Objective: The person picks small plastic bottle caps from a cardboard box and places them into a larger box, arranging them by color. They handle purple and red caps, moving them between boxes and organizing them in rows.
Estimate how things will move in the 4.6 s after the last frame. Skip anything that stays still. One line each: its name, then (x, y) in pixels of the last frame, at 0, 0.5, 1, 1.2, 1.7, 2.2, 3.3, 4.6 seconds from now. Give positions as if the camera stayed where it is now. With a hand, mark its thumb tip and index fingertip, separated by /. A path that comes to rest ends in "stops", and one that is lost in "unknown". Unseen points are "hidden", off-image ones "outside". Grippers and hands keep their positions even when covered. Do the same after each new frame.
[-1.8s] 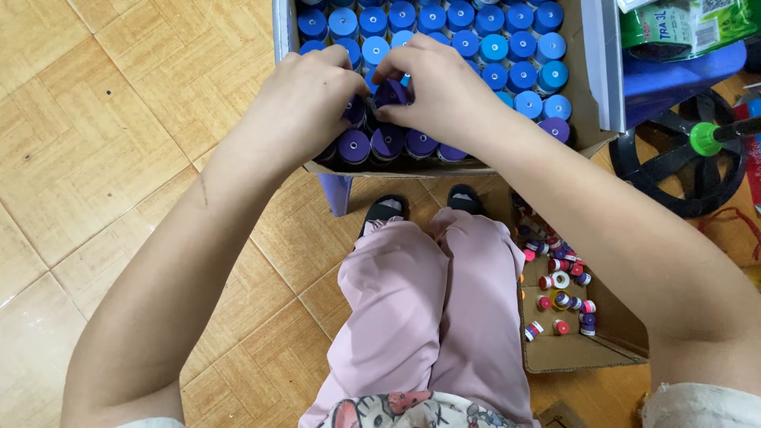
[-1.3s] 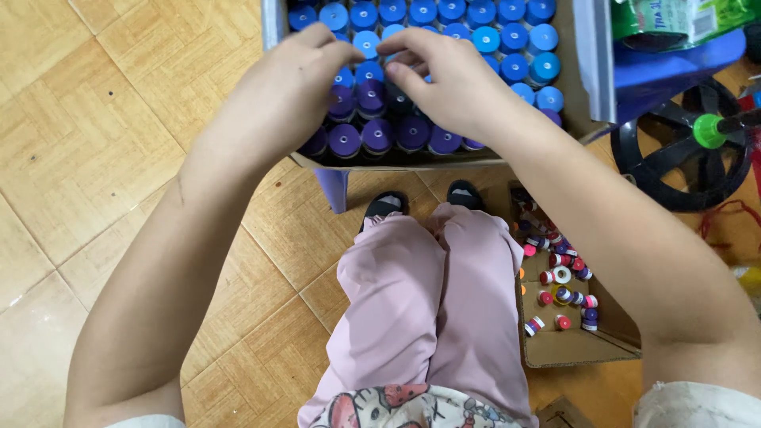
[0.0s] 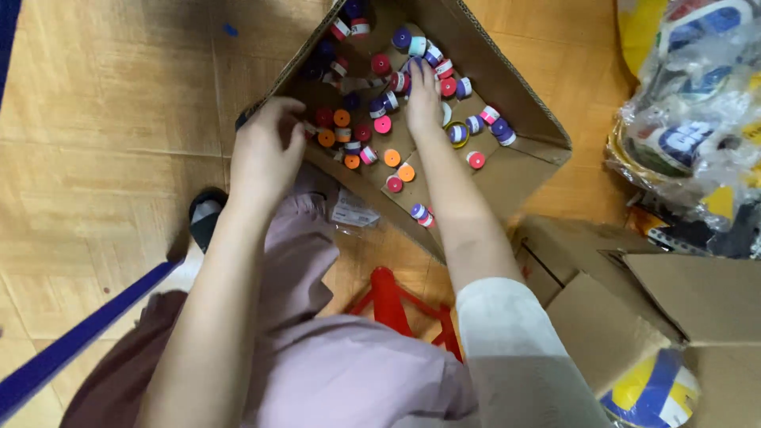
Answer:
purple cap with white label: hidden hidden hidden hidden hidden hidden (410, 120) outside
bunch of purple caps: hidden hidden hidden hidden hidden hidden (376, 126) outside
left hand: (301, 129)/(300, 110) (307, 134)/(304, 111) (308, 137)/(305, 113) (304, 133)/(301, 109) (304, 135)/(303, 109) (292, 119)/(287, 96) (333, 109)/(330, 92) outside
right hand: (414, 100)/(413, 61) (417, 102)/(413, 82) (352, 113)/(358, 84) (353, 110)/(364, 81) (380, 112)/(390, 65) (353, 101)/(351, 78) (386, 115)/(394, 98) outside

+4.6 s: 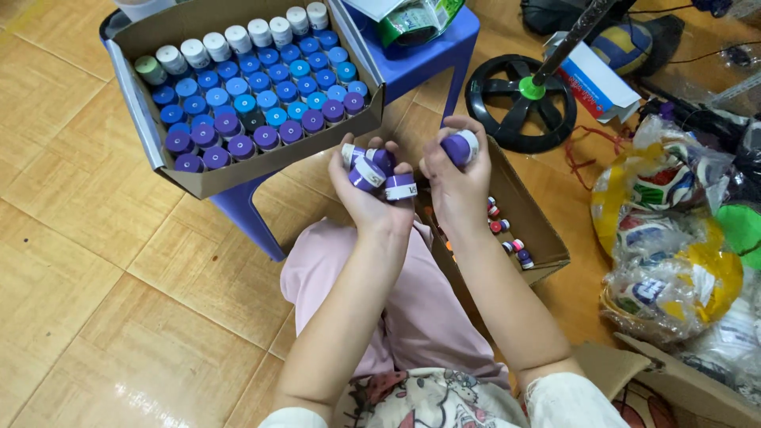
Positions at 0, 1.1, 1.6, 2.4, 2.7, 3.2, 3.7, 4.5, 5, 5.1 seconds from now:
purple cap with white label: (459, 147) (246, 95) (245, 107) (249, 106) (250, 106) (250, 106) (250, 106) (250, 106) hidden hidden
purple cap with white label: (367, 174) (108, 83) (99, 84) (156, 89) (168, 73) (242, 83) (248, 97) (281, 76) hidden hidden
bunch of purple caps: (378, 172) (106, 81) (101, 87) (151, 86) (145, 88) (142, 87) (149, 86) (390, 78) (406, 171) (408, 181)
left hand: (334, 149)/(349, 134) (60, 42)/(75, 35) (51, 48)/(66, 40) (130, 43)/(146, 47) (118, 39)/(141, 45) (114, 40)/(137, 46) (123, 38)/(145, 45) (412, 80)/(400, 63) (517, 111)/(497, 106) (512, 119)/(496, 113)
right hand: (430, 143)/(449, 122) (235, 90)/(233, 77) (233, 99)/(239, 91) (169, 113)/(140, 57) (198, 94)/(177, 56) (267, 100)/(260, 72) (278, 106)/(260, 81) (427, 120)/(433, 76) (580, 152)/(595, 137) (576, 169)/(596, 162)

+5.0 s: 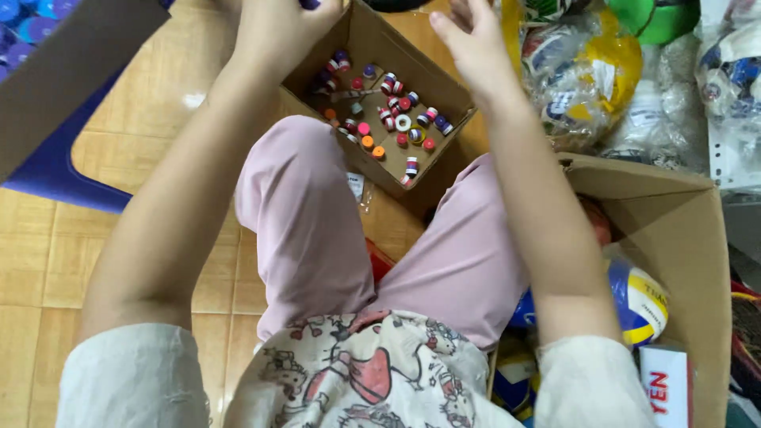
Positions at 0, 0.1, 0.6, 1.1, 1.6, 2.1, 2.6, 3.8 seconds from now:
open brown cardboard box: (378, 105) (378, 105) (384, 116) (397, 95) (373, 123) (276, 183) (233, 291) outside
bunch of purple caps: (257, 128) (272, 136) (320, 161) (271, 182) (299, 226) (242, 299) (230, 416) outside
left hand: outside (343, 7)/(325, 7) (333, 151)/(320, 126) (282, 159)/(267, 144) (291, 200)/(294, 203) (254, 273)/(254, 284) (227, 378)/(233, 393) outside
right hand: (434, 15)/outside (449, 34)/(470, 15) (444, 162)/(447, 164) (479, 111)/(496, 86) (459, 97)/(451, 61) (302, 95)/(281, 71) (235, 207)/(243, 202) outside

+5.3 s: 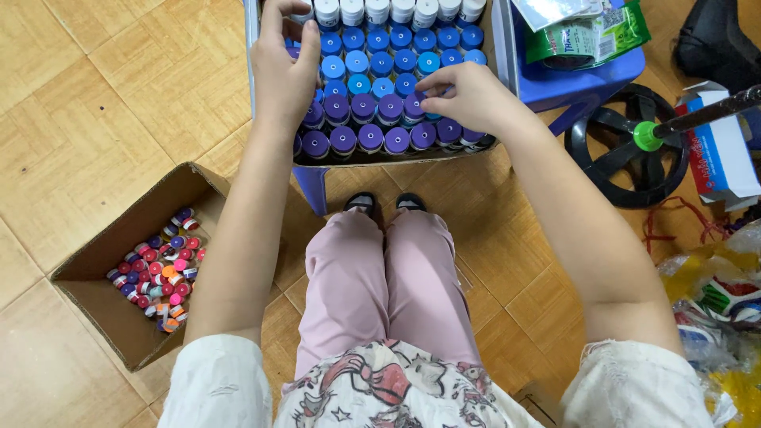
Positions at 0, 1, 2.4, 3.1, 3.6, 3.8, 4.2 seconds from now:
purple cap with white label: (415, 106) hidden hidden hidden hidden hidden (363, 99)
bunch of purple caps: (295, 50) (365, 79) hidden hidden hidden hidden hidden
purple cap with white label: hidden hidden (432, 86) (421, 99) (421, 104) (423, 105) (413, 89)
purple cap with white label: hidden hidden (474, 43) (457, 83) (443, 103) (448, 106) hidden
left hand: (311, 24)/(305, 9) (337, 31)/(362, 39) (433, 103)/(443, 72) (415, 114)/(430, 71) (415, 117)/(435, 58) (416, 116)/(438, 53) (289, 122)/(278, 86)
right hand: (424, 110)/(420, 88) (389, 118)/(390, 74) (478, 55)/(494, 33) (452, 97)/(457, 67) (447, 111)/(440, 92) (458, 92)/(440, 79) (413, 65)/(403, 43)

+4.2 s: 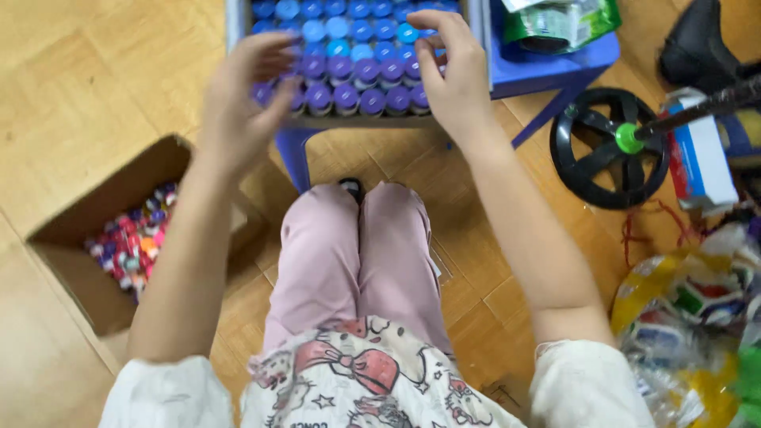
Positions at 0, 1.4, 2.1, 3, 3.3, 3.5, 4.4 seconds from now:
bunch of purple caps: hidden hidden hidden hidden (163, 236) (148, 232) (344, 159)
purple cap with white label: hidden hidden hidden hidden (176, 223) (155, 208) hidden
purple cap with white label: hidden hidden hidden (193, 231) (187, 230) (173, 219) (385, 178)
left hand: (292, 83)/(285, 44) (198, 265)/(190, 257) (213, 259)/(206, 251) (171, 232)/(175, 232) (160, 241)/(159, 238) (148, 231)/(135, 221) (336, 161)/(346, 121)
right hand: (418, 44)/(410, 20) (188, 241)/(155, 235) (174, 218)/(148, 210) (198, 236)/(185, 230) (175, 229)/(171, 221) (156, 209)/(155, 205) (390, 146)/(380, 143)

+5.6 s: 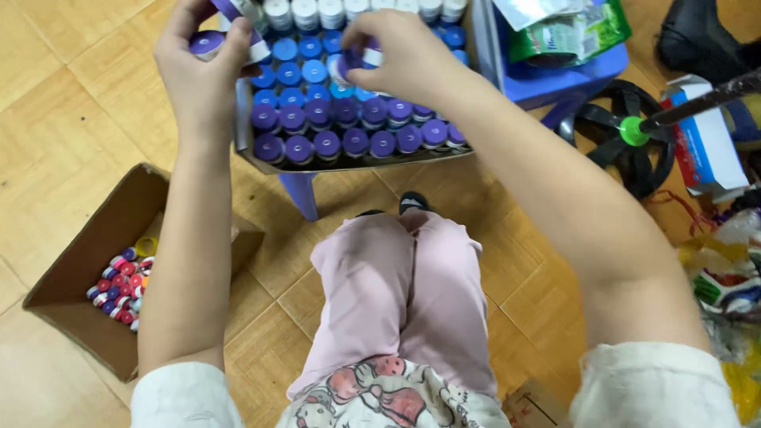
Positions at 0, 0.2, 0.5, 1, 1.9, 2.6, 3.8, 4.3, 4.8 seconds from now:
purple cap with white label: (342, 68) (287, 68) (263, 89) (260, 89) (252, 88) stops
purple cap with white label: (371, 53) hidden hidden hidden (298, 52) (297, 71) (291, 87) stops
purple cap with white label: hidden hidden hidden hidden (321, 48) hidden (327, 45) (322, 74) (316, 81)
left hand: (244, 23)/(230, 1) (245, 35)/(221, 11) (234, 29)/(213, 10) (236, 27)/(214, 6) (233, 22)/(217, 7) (248, 21)/(230, 12) stops
right hand: (348, 73)/(347, 46) (298, 81)/(287, 56) (268, 89)/(264, 40) (259, 83)/(251, 39) (300, 50)/(290, 31) (292, 95)/(287, 67) (326, 43)/(305, 20) (312, 87)/(321, 60) (308, 66)/(307, 47)

